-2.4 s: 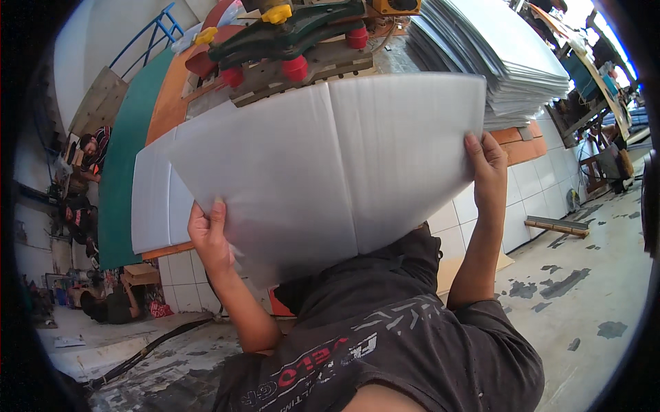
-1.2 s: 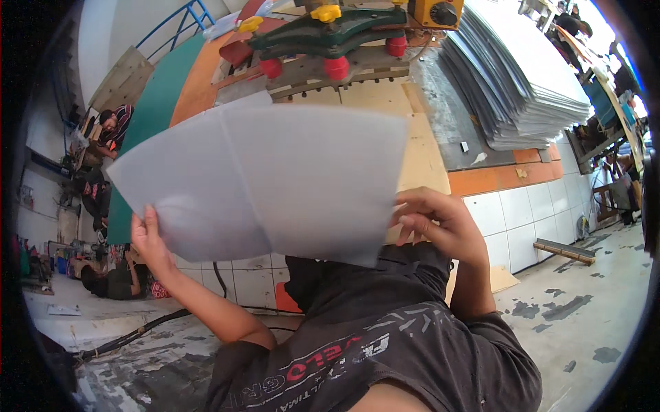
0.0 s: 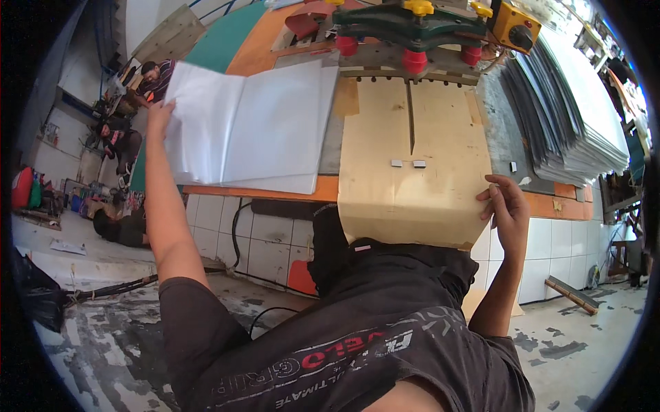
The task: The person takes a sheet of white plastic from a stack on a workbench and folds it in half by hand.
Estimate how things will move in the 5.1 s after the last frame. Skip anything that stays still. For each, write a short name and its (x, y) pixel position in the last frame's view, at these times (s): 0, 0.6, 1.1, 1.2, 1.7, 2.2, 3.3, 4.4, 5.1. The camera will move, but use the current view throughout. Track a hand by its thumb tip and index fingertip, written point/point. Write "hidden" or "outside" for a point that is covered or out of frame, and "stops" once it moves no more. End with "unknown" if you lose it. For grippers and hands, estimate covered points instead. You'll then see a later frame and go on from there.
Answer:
left hand: (174, 97)/(169, 97) (190, 102)/(187, 98) (241, 100)/(234, 87) (252, 107)/(244, 93) (250, 115)/(247, 98) unknown
right hand: (495, 186)/(489, 177) (494, 185)/(488, 176) (493, 184)/(488, 177) (493, 185)/(488, 178) (493, 185)/(486, 178) (492, 184)/(486, 178) (483, 181)/(477, 172) (240, 171)/(247, 159) (232, 173)/(244, 160)

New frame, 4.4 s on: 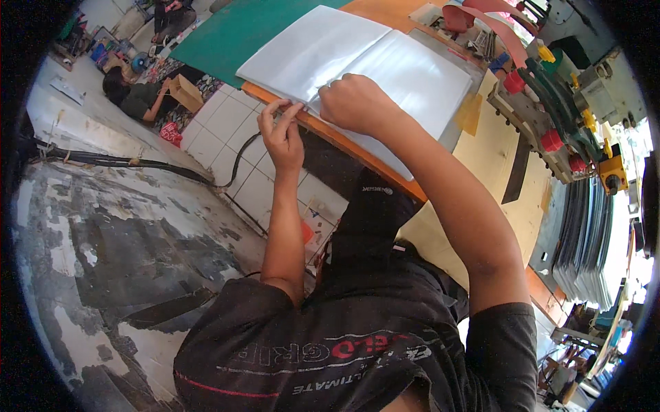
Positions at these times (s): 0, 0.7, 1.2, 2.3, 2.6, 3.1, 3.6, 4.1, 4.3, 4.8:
left hand: (292, 113)/(301, 101) (286, 118)/(297, 104) (289, 123)/(299, 108) (291, 118)/(301, 98) (291, 116)/(301, 97) (289, 109)/(301, 93) (270, 97)/(271, 79) (255, 85)/(264, 73) (255, 83)/(264, 72) (303, 64)/(301, 43)
right hand: (325, 106)/(337, 98) (314, 102)/(333, 96) (317, 95)/(337, 92) (321, 89)/(339, 91) (322, 89)/(339, 90) (322, 88)/(339, 90) (322, 88)/(338, 90) (322, 85)/(339, 89) (322, 84)/(338, 88) (315, 117)/(340, 110)

